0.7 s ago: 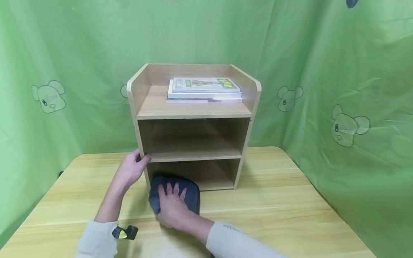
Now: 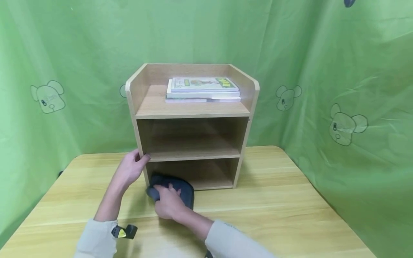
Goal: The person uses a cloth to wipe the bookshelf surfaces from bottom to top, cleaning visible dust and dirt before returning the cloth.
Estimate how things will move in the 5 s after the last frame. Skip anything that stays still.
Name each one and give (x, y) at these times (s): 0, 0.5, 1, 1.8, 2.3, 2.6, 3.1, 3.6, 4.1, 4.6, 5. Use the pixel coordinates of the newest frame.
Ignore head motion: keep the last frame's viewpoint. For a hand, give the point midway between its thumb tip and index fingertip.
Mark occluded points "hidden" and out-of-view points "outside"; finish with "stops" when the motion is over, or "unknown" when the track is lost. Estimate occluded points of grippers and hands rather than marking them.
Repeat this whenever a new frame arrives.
dark blue cloth: (172, 193) (165, 199) (160, 190) (154, 194) (164, 192) (169, 195) (170, 195) (165, 195) (157, 185) (152, 180) (154, 180)
right hand: (169, 192) (163, 181) (160, 176) (157, 172) (165, 182) (167, 192) (168, 196) (168, 189) (165, 178) stops

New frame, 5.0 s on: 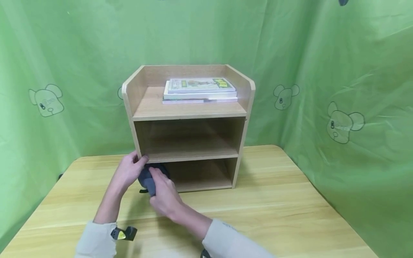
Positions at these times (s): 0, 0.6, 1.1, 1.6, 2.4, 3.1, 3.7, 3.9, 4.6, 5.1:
dark blue cloth: (152, 181) (168, 189) (173, 190) (195, 189) (199, 189) (198, 189) (196, 192) (194, 184) (203, 143) (219, 138)
left hand: (159, 153) (159, 154) (159, 156) (159, 157) (161, 154) (162, 168) stops
right hand: (164, 180) (166, 192) (170, 195) (195, 193) (199, 193) (199, 194) (203, 180) (205, 168) (219, 142) (222, 132)

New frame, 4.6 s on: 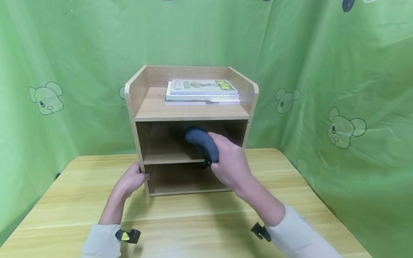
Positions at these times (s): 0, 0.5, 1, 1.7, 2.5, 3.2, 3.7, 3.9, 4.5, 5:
dark blue cloth: (205, 145) (221, 140) (215, 157) (215, 158) (185, 162) (165, 161) (168, 161) (175, 162) (206, 159) (218, 157)
right hand: (222, 145) (225, 134) (215, 161) (221, 161) (189, 162) (162, 166) (166, 167) (173, 167) (207, 162) (218, 160)

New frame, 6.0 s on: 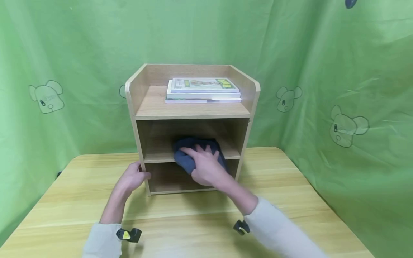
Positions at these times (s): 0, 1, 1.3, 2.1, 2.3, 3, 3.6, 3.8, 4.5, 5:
dark blue cloth: (199, 156) (167, 158) (166, 159) (148, 139) (146, 138) (147, 136) (146, 145) (151, 149) (168, 159) (176, 160)
right hand: (200, 157) (167, 159) (166, 159) (159, 135) (155, 133) (158, 133) (153, 142) (155, 147) (164, 161) (176, 163)

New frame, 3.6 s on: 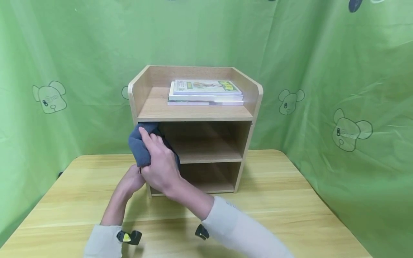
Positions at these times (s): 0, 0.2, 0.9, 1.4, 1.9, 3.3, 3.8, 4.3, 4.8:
dark blue cloth: (148, 147) (153, 151) (169, 161) (177, 162) (208, 158) (200, 158) (202, 147) (197, 153) (197, 154)
right hand: (155, 144) (157, 149) (165, 162) (178, 165) (207, 160) (199, 160) (201, 150) (194, 161) (199, 151)

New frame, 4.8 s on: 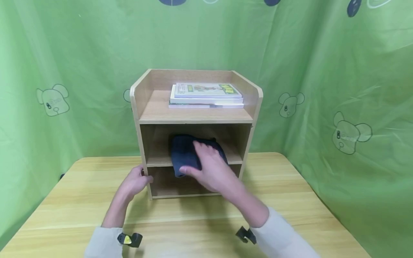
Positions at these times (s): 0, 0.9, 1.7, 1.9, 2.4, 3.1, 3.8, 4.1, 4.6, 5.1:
dark blue cloth: (197, 156) (197, 156) (197, 156) (197, 156) (197, 156) (198, 156) (176, 157) (175, 160) (164, 151) (202, 150)
left hand: (163, 173) (163, 173) (163, 172) (163, 170) (162, 169) (200, 179) (179, 153) (181, 157) (175, 148) (219, 152)
right hand: (199, 153) (258, 148) (246, 162) (246, 164) (246, 166) (246, 167) stops

